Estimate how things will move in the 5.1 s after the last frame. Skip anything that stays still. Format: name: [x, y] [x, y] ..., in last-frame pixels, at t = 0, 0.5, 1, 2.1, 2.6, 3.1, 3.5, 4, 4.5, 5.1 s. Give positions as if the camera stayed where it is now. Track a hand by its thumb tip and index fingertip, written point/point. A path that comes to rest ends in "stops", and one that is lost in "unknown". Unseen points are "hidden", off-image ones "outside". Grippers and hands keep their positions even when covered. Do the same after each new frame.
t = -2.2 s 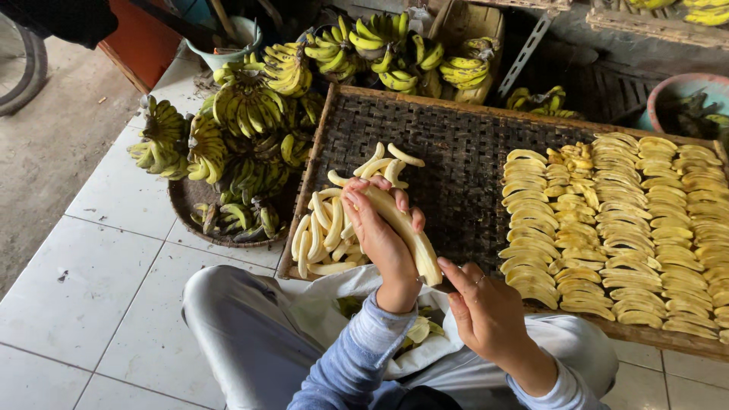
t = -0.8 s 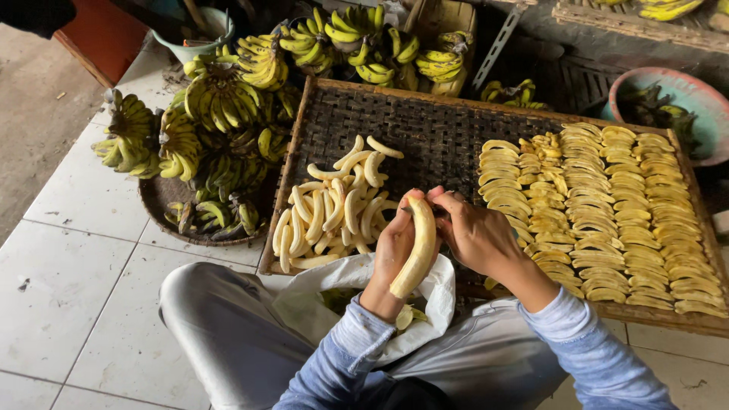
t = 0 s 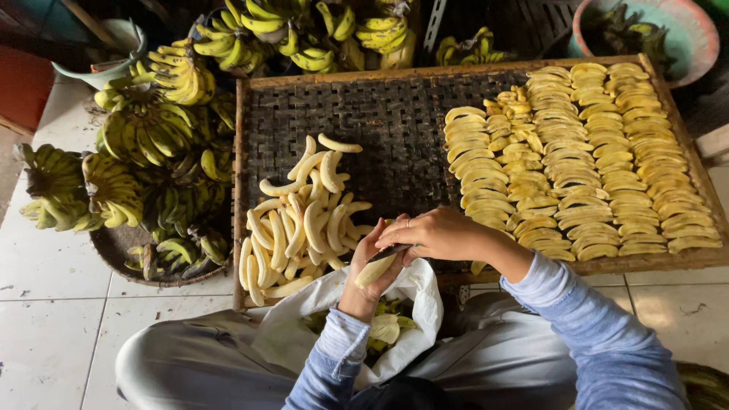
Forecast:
small knife with teal handle: [393, 249] [431, 181] [463, 91] [421, 132] [484, 85] [483, 94] [421, 134] [418, 186] [432, 253] hidden
peeled banana: [378, 265] [381, 254] [387, 205] [398, 123] [459, 92] stops
peeled banana: [338, 145] [338, 145] [338, 145] [338, 145] [347, 149] [344, 131] [393, 107] [376, 136] [371, 204] [369, 248]
banana slice: hidden [410, 198] [457, 105] [463, 103] stops
left hand: [381, 219]/[403, 219] [380, 228]/[396, 225] [384, 184]/[389, 186] [369, 122]/[370, 122] [343, 181]/[343, 155] [342, 149]/[339, 137] [368, 116]/[356, 98] [311, 140]/[318, 133] [301, 199]/[319, 182] [320, 217]/[336, 208]
right hand: [408, 261]/[384, 244] [427, 197]/[421, 186] [447, 97]/[448, 96] [403, 134]/[405, 138] [467, 90]/[467, 87] [479, 95]/[478, 90] [409, 130]/[402, 139] [430, 191]/[420, 153] [446, 259]/[426, 225] [435, 272]/[419, 237]

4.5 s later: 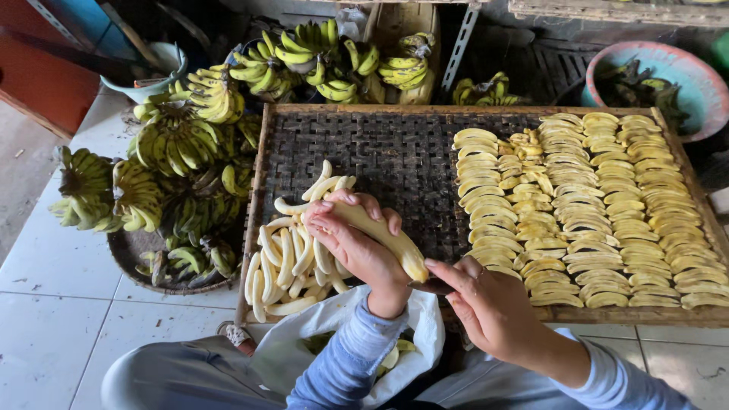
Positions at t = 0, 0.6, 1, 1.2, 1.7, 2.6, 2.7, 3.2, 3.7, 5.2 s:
small knife with teal handle: [435, 287] hidden hidden hidden hidden [424, 303] [423, 300] [482, 221] [522, 116] [522, 110]
peeled banana: [379, 233] [374, 276] [389, 282] [397, 285] [412, 287] [403, 284] [405, 283] [427, 264] [424, 218] hidden
banana slice: hidden hidden hidden hidden hidden hidden hidden [449, 226] [508, 121] [517, 116]
left hand: [313, 222]/[332, 207] [330, 241]/[346, 233] [346, 239]/[361, 235] [366, 232]/[384, 233] [395, 235]/[415, 231] [402, 238]/[421, 230] [402, 240]/[423, 237] [432, 241]/[446, 242] [437, 211]/[433, 216] [436, 249]/[428, 231]
right hand: [449, 294]/[432, 258] [437, 306]/[423, 269] [436, 290]/[415, 257] [438, 281]/[419, 247] [429, 264]/[421, 235] [422, 306]/[403, 279] [431, 302]/[413, 275] [469, 232]/[460, 223] [502, 116]/[503, 114] [503, 114]/[508, 106]

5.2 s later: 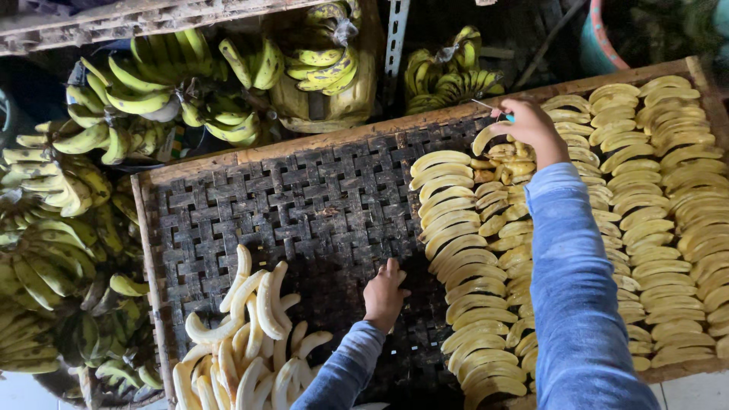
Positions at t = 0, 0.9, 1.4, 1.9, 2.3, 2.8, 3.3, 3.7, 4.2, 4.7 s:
small knife with teal handle: [497, 110] [513, 124] [502, 136] [506, 124] [441, 270] [489, 120] [523, 101] [504, 116] [403, 235] [424, 321]
peeled banana: hidden [399, 277] [399, 278] [398, 276] [394, 244] [466, 140] [493, 123] [488, 128] [500, 127] [500, 127]
peeled banana: hidden hidden hidden hidden hidden hidden hidden [254, 290] [340, 292] [370, 290]
left hand: [409, 290]/[397, 270] [409, 290]/[399, 269] [408, 292]/[397, 268] [406, 288]/[396, 266] [393, 225]/[384, 225] [354, 251]/[325, 220] [276, 297]/[265, 272] [264, 294]/[251, 273] [292, 266]/[308, 240] [293, 292]/[307, 253]
right hand: [470, 122]/[476, 105] [486, 135]/[497, 128] [483, 139]/[486, 138] [487, 125]/[491, 118] [413, 242]/[407, 255] [474, 119]/[471, 117] [510, 92]/[505, 91] [489, 107]/[488, 105] [394, 244]/[391, 220] [441, 327]/[425, 292]

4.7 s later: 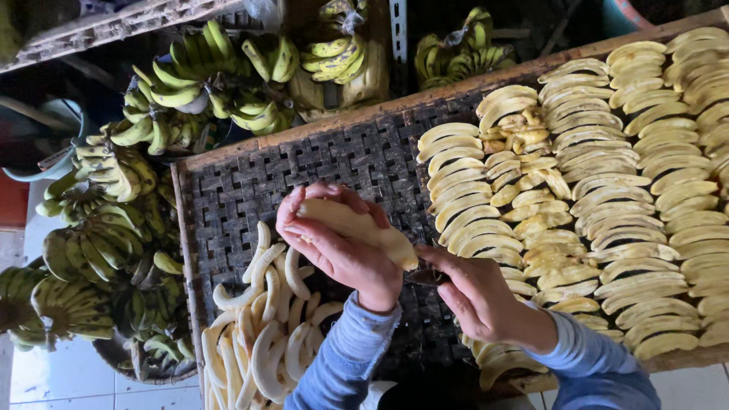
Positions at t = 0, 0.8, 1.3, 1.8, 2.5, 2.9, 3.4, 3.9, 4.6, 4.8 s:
small knife with teal handle: [425, 277] hidden hidden [405, 349] [392, 280] [413, 179] [440, 108] [432, 160] [479, 91] [495, 85]
peeled banana: [359, 229] [447, 309] [439, 294] [396, 346] [378, 280] [393, 195] [399, 222] [382, 176] [451, 106] [447, 104]
left hand: [284, 225]/[299, 194] [385, 259]/[405, 245] [407, 245]/[429, 230] [406, 282]/[431, 263] [390, 242]/[407, 230] [402, 186]/[415, 183] [396, 203]/[409, 196] [373, 170]/[373, 158] [387, 198]/[382, 181] [384, 258]/[383, 238]
right hand: [443, 283]/[425, 248] [453, 303]/[436, 263] [445, 262]/[445, 230] [429, 350]/[404, 328] [404, 280]/[386, 266] [408, 192]/[401, 173] [428, 120]/[430, 114] [412, 153]/[409, 165] [466, 92]/[467, 86] [492, 85]/[487, 79]

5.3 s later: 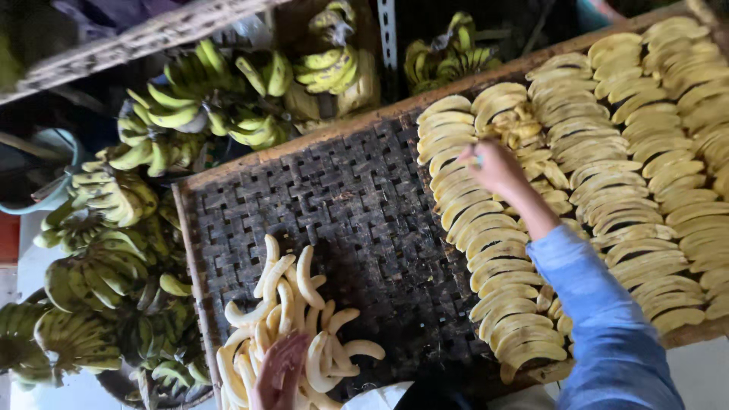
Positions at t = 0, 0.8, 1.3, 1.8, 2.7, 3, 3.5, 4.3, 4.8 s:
small knife with teal handle: [475, 158] [419, 268] [442, 338] [467, 382] outside outside hidden hidden outside
white plastic sack of peels: [378, 399] [378, 399] [378, 399] outside [388, 409] outside outside outside outside
left hand: [298, 360]/[296, 334] [302, 363]/[298, 338] [301, 344]/[297, 329] outside/[369, 397] [358, 398]/[377, 374] outside/[395, 402] outside [344, 332]/[344, 313] [318, 391]/[303, 368]
right hand: [470, 166]/[465, 163] [399, 275]/[413, 256] [425, 345]/[446, 327] [442, 373]/[451, 332] outside outside [419, 409]/[414, 364] outside/[414, 378] outside

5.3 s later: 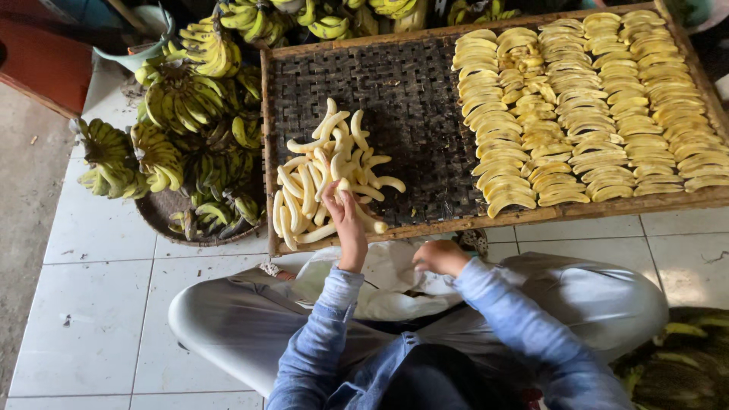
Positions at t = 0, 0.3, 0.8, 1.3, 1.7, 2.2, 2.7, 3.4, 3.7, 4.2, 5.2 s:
small knife with teal handle: [438, 235] [426, 205] [434, 225] hidden hidden hidden hidden hidden [432, 222] [455, 199] [446, 206]
peeled banana: [362, 210] [380, 198] [395, 188] [402, 199] [417, 199] [432, 212] [431, 219] [416, 223] [417, 229] [390, 234] [423, 220]
left hand: [345, 192]/[340, 180] [351, 179]/[358, 164] [349, 188]/[359, 164] [365, 183]/[374, 175] [380, 177]/[390, 171] [400, 177]/[413, 175] [415, 181]/[427, 184] [422, 193]/[441, 183] [425, 198]/[446, 190] [382, 205]/[398, 204] [399, 195]/[406, 188]
right hand: [412, 273]/[409, 263] [437, 212]/[424, 190] [443, 235]/[436, 208] [440, 229]/[433, 205] [444, 223]/[438, 197] [448, 217]/[441, 188] [445, 209]/[441, 185] [436, 232]/[421, 202] [437, 228]/[431, 214] [441, 216]/[438, 212] [425, 204]/[429, 215]

